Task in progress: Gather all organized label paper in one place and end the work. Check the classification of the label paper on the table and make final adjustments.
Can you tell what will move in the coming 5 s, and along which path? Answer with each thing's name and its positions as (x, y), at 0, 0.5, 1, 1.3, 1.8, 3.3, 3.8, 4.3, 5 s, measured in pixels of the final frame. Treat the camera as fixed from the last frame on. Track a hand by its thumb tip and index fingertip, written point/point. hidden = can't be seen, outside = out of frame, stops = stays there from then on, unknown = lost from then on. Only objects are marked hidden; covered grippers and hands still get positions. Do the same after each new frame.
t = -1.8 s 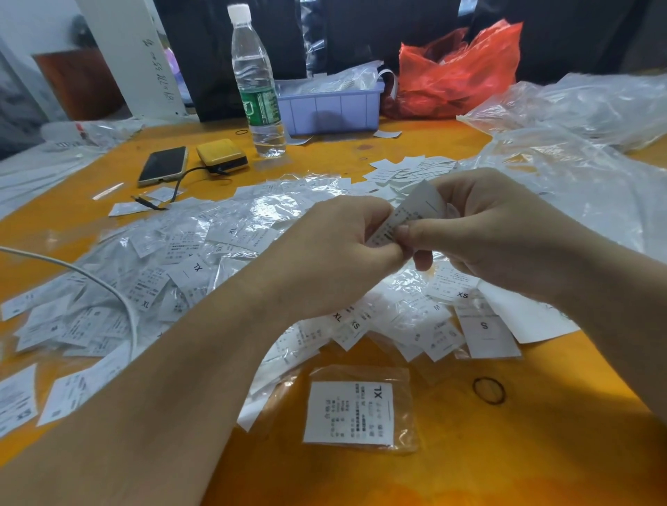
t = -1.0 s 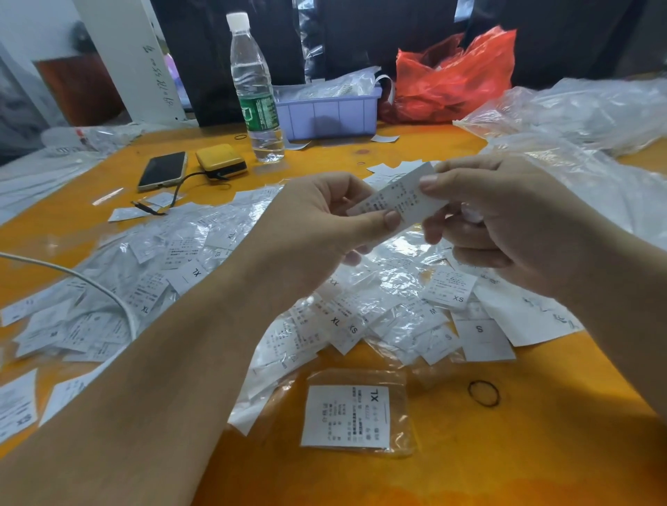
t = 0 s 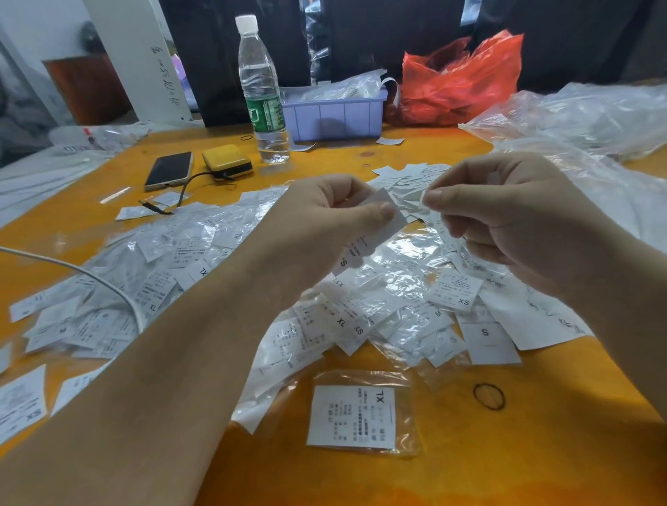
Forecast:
white S label in clear sleeve: (369, 230) (359, 283) (359, 283) (359, 283) hidden hidden hidden hidden hidden
white XS paper label: (454, 290) (454, 290) (458, 298) (465, 297) (465, 316) (393, 244) (390, 216) (414, 190) (415, 190)
small clear plastic sleeve: hidden hidden hidden hidden hidden hidden (426, 231) (427, 231) (394, 220)
left hand: (393, 213)/(390, 219) (373, 228)/(356, 200) (381, 229)/(368, 213) (385, 231)/(373, 217) (395, 234)/(384, 223) (419, 230)/(404, 238) (391, 198)/(391, 211) (415, 200)/(387, 195) (381, 186)/(391, 195)
right hand: (426, 200)/(428, 210) (419, 263)/(422, 267) (434, 277)/(447, 275) (434, 314)/(447, 276) (431, 269)/(446, 267) (405, 255)/(411, 259) (402, 226)/(386, 223) (409, 210)/(401, 218) (409, 218)/(393, 212)

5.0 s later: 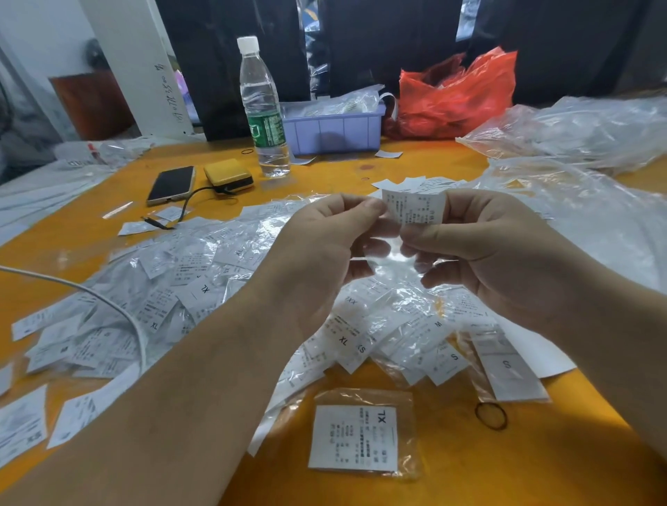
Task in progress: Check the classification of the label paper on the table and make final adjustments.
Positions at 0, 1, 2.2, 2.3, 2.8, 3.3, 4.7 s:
white XS paper label: (414, 209) (435, 196) (446, 200) (436, 213) (430, 230) (455, 197) (433, 233)
small clear plastic sleeve: (394, 238) (403, 255) (389, 235) (390, 236) (386, 229) (399, 237) (368, 194)
left hand: (380, 204)/(390, 213) (418, 238)/(407, 241) (410, 217)/(393, 236) (412, 220)/(398, 237) (412, 224)/(391, 241) (401, 237)/(404, 243) (385, 205)/(371, 198)
right hand: (408, 238)/(392, 229) (430, 203)/(443, 193) (425, 222)/(428, 204) (418, 239)/(416, 217) (406, 264)/(409, 238) (428, 217)/(431, 206) (413, 245)/(414, 251)

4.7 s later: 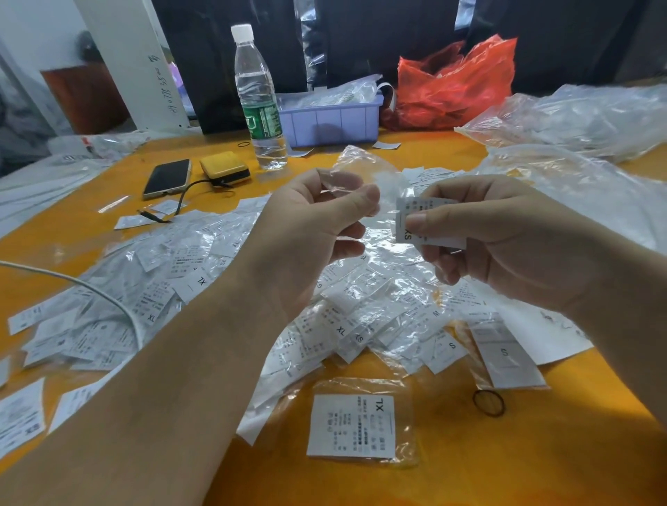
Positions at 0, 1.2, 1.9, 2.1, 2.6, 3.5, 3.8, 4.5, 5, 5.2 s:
white XS paper label: (430, 221) (413, 206) (393, 224) (392, 209) (371, 233) hidden hidden hidden hidden hidden
small clear plastic sleeve: (365, 183) (362, 194) (369, 211) (383, 205) (371, 233) hidden hidden hidden hidden hidden
white S paper label: hidden hidden hidden hidden hidden hidden hidden (430, 263) (432, 214) (432, 204)
small clear plastic sleeve: hidden hidden hidden hidden hidden (409, 255) (405, 237) (369, 249) (372, 247) (371, 238)
left hand: (381, 193)/(368, 187) (397, 218)/(397, 219) (401, 241)/(402, 226) (401, 214)/(396, 210) (386, 247)/(379, 212) (408, 269)/(400, 229) (408, 239)/(407, 245) (386, 235)/(377, 244) (388, 234)/(379, 239) (385, 223)/(373, 225)
right hand: (411, 233)/(411, 239) (403, 221)/(405, 226) (410, 227)/(399, 228) (408, 208)/(428, 231) (413, 247)/(408, 238) (423, 238)/(409, 242) (404, 224)/(403, 234) (414, 276)/(402, 247) (415, 211)/(403, 206) (417, 183)/(409, 199)

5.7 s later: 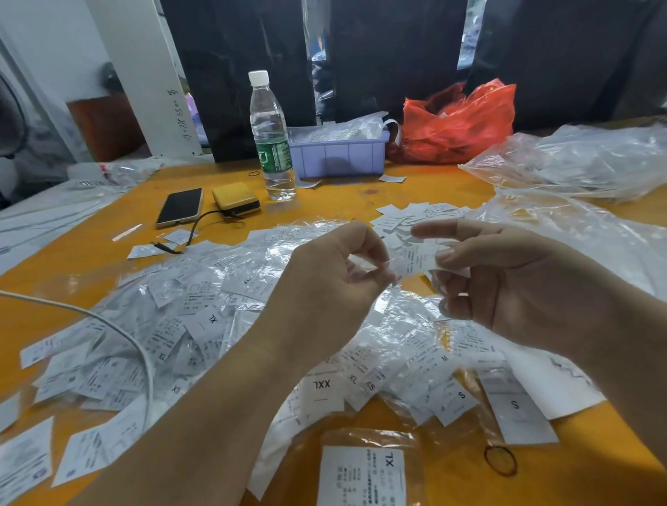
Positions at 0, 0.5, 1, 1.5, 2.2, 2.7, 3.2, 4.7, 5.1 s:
white S paper label: (419, 259) (435, 306) (438, 261) (434, 255) (416, 262) (418, 277) (451, 241) (424, 277) (426, 285)
small clear plastic sleeve: (379, 282) (379, 277) (376, 276) (375, 269) (355, 235) (370, 264) (382, 260) (362, 247) (369, 249)
left hand: (402, 270)/(392, 269) (383, 267)/(389, 271) (409, 248)/(398, 256) (389, 252)/(387, 233) (359, 243)/(355, 236) (402, 282)/(400, 259) (395, 253)/(394, 252) (389, 241)/(378, 239) (397, 251)/(388, 239)
right hand: (442, 269)/(404, 239) (418, 310)/(421, 287) (431, 264)/(426, 267) (432, 258)/(421, 254) (436, 276)/(416, 269) (405, 277)/(402, 279) (446, 233)/(438, 239) (414, 277)/(410, 281) (419, 289)/(405, 291)

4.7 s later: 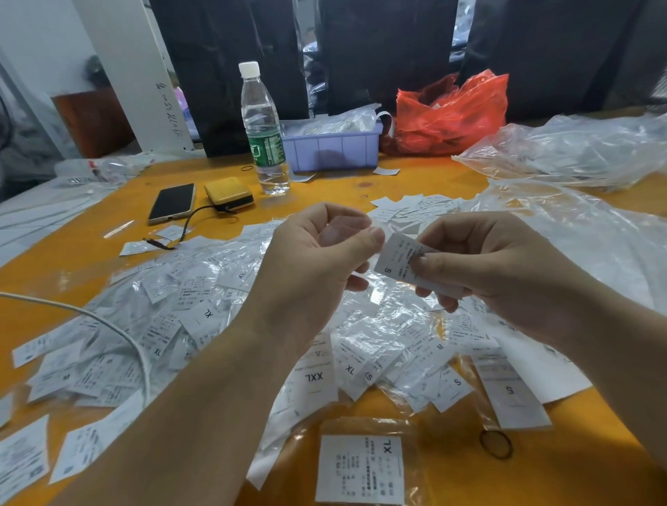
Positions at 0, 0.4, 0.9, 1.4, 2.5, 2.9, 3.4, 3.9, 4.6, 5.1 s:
white S paper label: (419, 266) (421, 275) (429, 284) (434, 293) (426, 284) (437, 288) (447, 281) (445, 281) (441, 286) (445, 272)
small clear plastic sleeve: (356, 238) (364, 240) (369, 239) (374, 244) (367, 242) (375, 245) (380, 249) (379, 249) (382, 248) (383, 254)
left hand: (383, 231)/(372, 230) (392, 241)/(383, 229) (394, 232)/(384, 231) (398, 242)/(392, 241) (394, 231)/(386, 266) (404, 242)/(390, 272) (411, 250)/(406, 275) (412, 247)/(408, 287) (411, 242)/(409, 289) (416, 257)/(418, 290)
right hand: (409, 267)/(405, 270) (415, 278)/(400, 281) (411, 274)/(408, 293) (412, 283)/(411, 301) (410, 284)/(405, 295) (414, 282)/(417, 304) (427, 272)/(432, 295) (427, 272)/(433, 293) (420, 276)/(429, 298) (421, 266)/(429, 284)

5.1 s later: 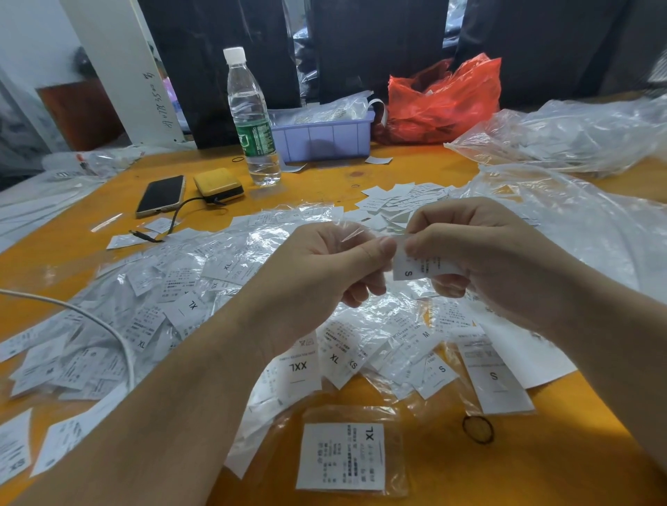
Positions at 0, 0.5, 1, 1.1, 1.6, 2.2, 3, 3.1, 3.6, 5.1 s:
white S paper label: (428, 258) (421, 249) (417, 243) (410, 236) (371, 246) (363, 255) (364, 240) (368, 240) (340, 299) hidden
small clear plastic sleeve: (365, 240) (356, 238) (351, 235) (345, 232) (364, 246) (361, 253) (362, 239) (365, 238) (340, 299) hidden
left hand: (398, 243)/(399, 277) (404, 252)/(393, 270) (401, 247)/(395, 262) (392, 244)/(393, 256) (391, 259)/(388, 256) (387, 256)/(382, 254) (376, 246)/(360, 216) (380, 248)/(363, 211) (326, 274)/(324, 252) (375, 272)/(384, 282)
right hand: (404, 252)/(412, 270) (397, 235)/(391, 255) (405, 240)/(393, 230) (409, 251)/(400, 206) (403, 269)/(389, 232) (394, 256)/(395, 240) (394, 241)/(396, 218) (393, 240)/(391, 216) (422, 242)/(413, 234) (525, 257)/(484, 253)

